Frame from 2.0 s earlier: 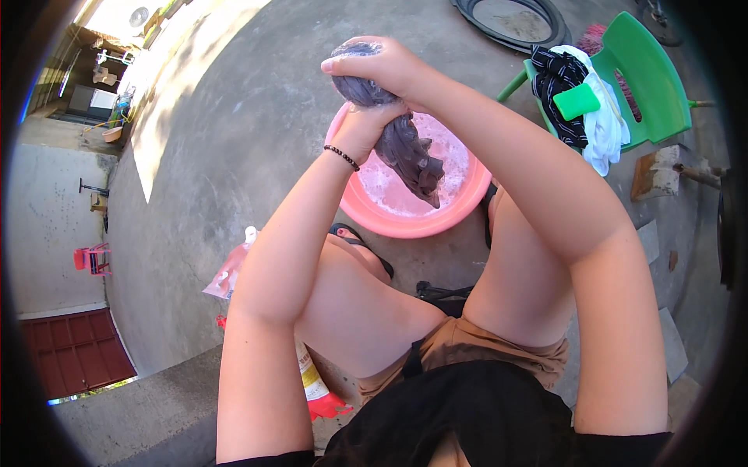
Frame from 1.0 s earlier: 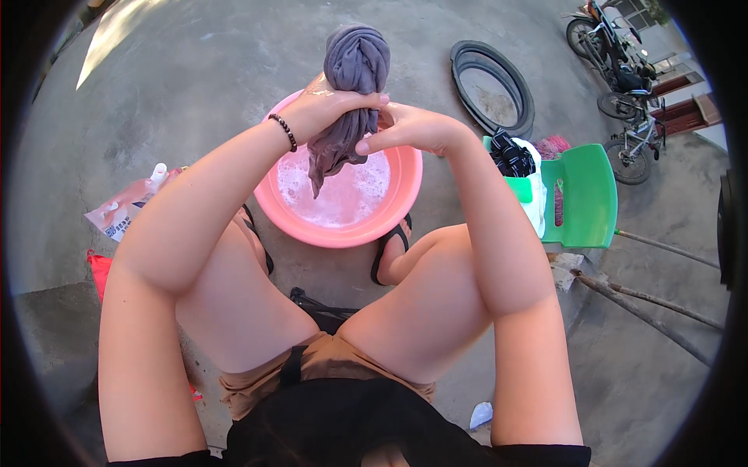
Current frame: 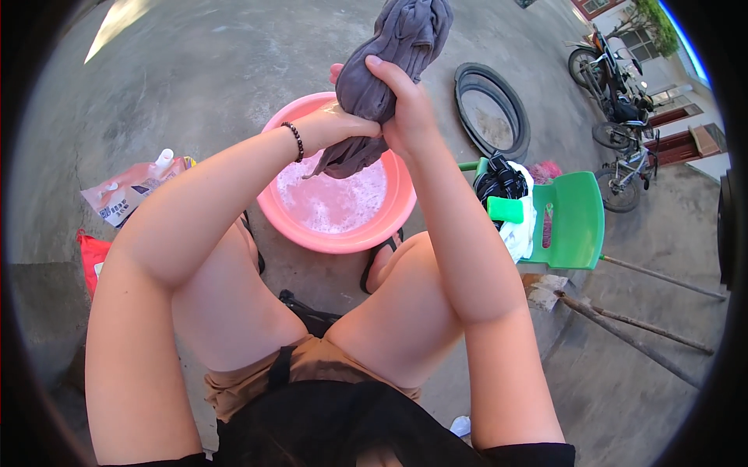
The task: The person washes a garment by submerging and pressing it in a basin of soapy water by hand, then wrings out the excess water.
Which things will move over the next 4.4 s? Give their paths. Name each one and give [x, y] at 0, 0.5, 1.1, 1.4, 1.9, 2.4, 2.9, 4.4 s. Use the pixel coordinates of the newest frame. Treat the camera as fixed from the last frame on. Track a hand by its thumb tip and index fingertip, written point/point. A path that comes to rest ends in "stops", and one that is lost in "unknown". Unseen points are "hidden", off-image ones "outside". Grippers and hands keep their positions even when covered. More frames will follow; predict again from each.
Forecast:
gray garment: [376, 84] [378, 104] [393, 101] [391, 99] [389, 97] [392, 101] [388, 101] [340, 121]
left hand: [382, 135]/[386, 122] [392, 147]/[385, 133] [362, 116]/[364, 153] [381, 116]/[393, 141] [376, 112]/[386, 126] [370, 107]/[383, 120] [375, 115]/[383, 131] [357, 91]/[344, 81]
right hand: [379, 59]/[359, 62] [381, 66]/[374, 80] [407, 65]/[389, 80] [406, 71]/[382, 86] [403, 71]/[375, 90] [411, 70]/[383, 86] [396, 75]/[375, 85] [345, 155]/[347, 148]

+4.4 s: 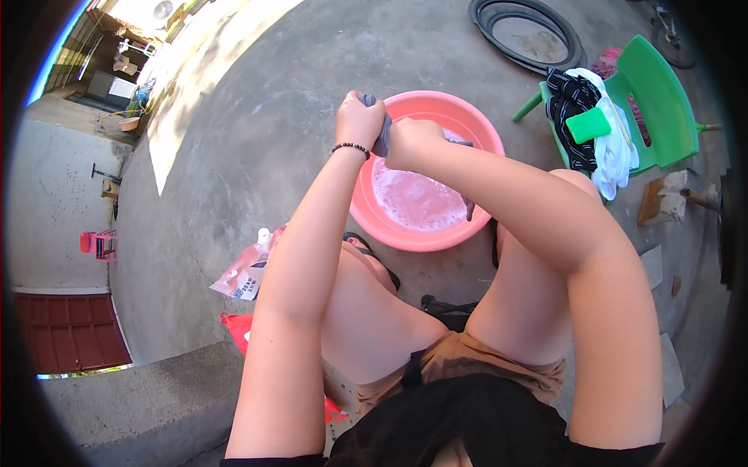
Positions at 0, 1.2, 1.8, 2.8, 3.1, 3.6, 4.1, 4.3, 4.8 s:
gray garment: [383, 134] [408, 148] [399, 145] [406, 115] [390, 116] [399, 113] [404, 116] [402, 112] [365, 127]
left hand: [378, 102]/[364, 100] [371, 130]/[371, 79] [385, 166]/[377, 161] [384, 159]/[365, 136] [423, 151]/[419, 128] [432, 130]/[427, 139] [435, 133]/[433, 143] [423, 123]/[423, 130] [352, 81]/[362, 93]
right hand: [404, 161]/[405, 153] [397, 170]/[396, 171] [433, 159]/[431, 148] [400, 131]/[402, 120] [369, 113]/[375, 114] [366, 88]/[376, 96] [370, 93]/[382, 100] [377, 83]/[386, 98] [354, 156]/[364, 150]

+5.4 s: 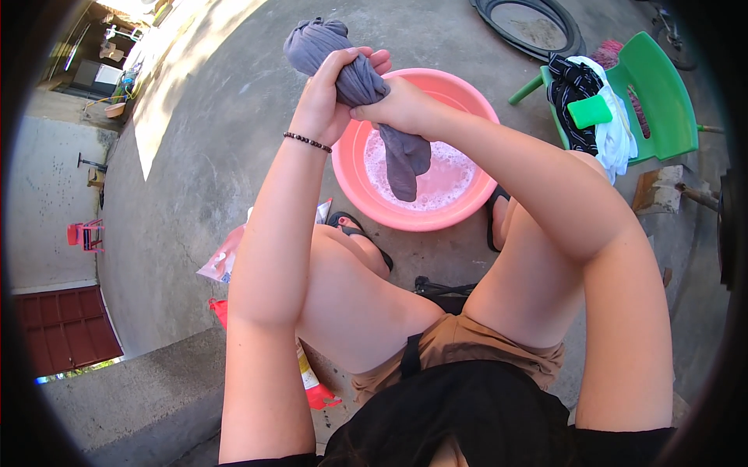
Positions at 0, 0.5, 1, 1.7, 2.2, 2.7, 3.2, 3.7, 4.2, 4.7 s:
gray garment: [363, 91] [364, 106] [362, 102] [362, 71] [339, 78] [347, 79] [357, 87] [361, 94] [358, 94] [344, 77]
left hand: [355, 50]/[373, 54] [368, 63]/[367, 68] [360, 65]/[362, 71] [331, 57]/[371, 66] [325, 55]/[341, 50] [354, 69]/[359, 58] [360, 79]/[369, 74] [363, 81]/[384, 62] [362, 61]/[374, 60] [347, 62]/[350, 57]
right hand: [357, 116]/[362, 110] [367, 129]/[365, 121] [387, 150]/[387, 137] [385, 82]/[374, 60] [373, 110]/[363, 54] [363, 124]/[379, 120] [363, 142]/[383, 142] [367, 143]/[390, 138] [359, 133]/[385, 135] [368, 107]/[373, 66]

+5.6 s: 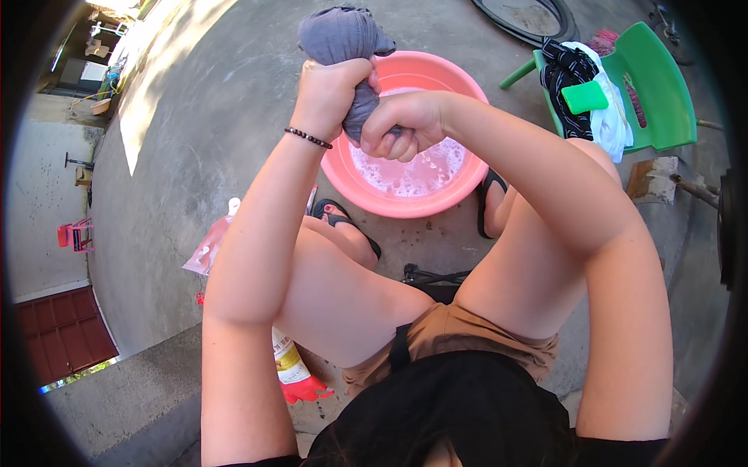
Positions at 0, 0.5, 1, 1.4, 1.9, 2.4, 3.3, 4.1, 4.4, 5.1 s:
gray garment: [355, 72] [356, 74] [333, 88] [350, 72] [346, 62] [347, 62] [382, 85] [328, 74] [330, 60] [392, 36]
left hand: [365, 66]/[371, 65] [371, 88]/[365, 87] [353, 98]/[345, 94] [347, 72]/[342, 81] [309, 42]/[324, 44] [290, 40]/[310, 47] [322, 55]/[349, 61] [229, 56]/[244, 56] [225, 52]/[239, 53] [256, 59]/[265, 60]
right hand: [371, 150]/[386, 134] [346, 157]/[356, 147] [359, 88]/[349, 86] [368, 33]/[359, 30] [372, 30]/[373, 17] [384, 62]/[387, 45] [382, 49]/[381, 38] [410, 15]/[396, 8] outside outside

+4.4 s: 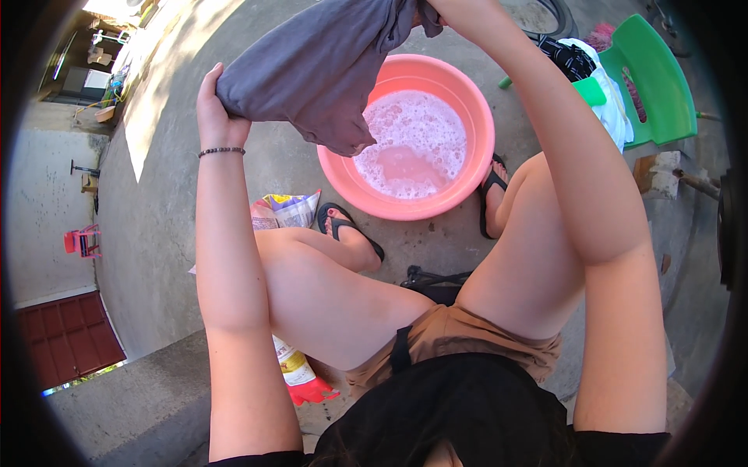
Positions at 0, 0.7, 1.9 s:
gray garment: [321, 70] [380, 44] [388, 68]
left hand: [221, 65]/[234, 66] [251, 71]/[260, 72] [343, 65]/[347, 68]

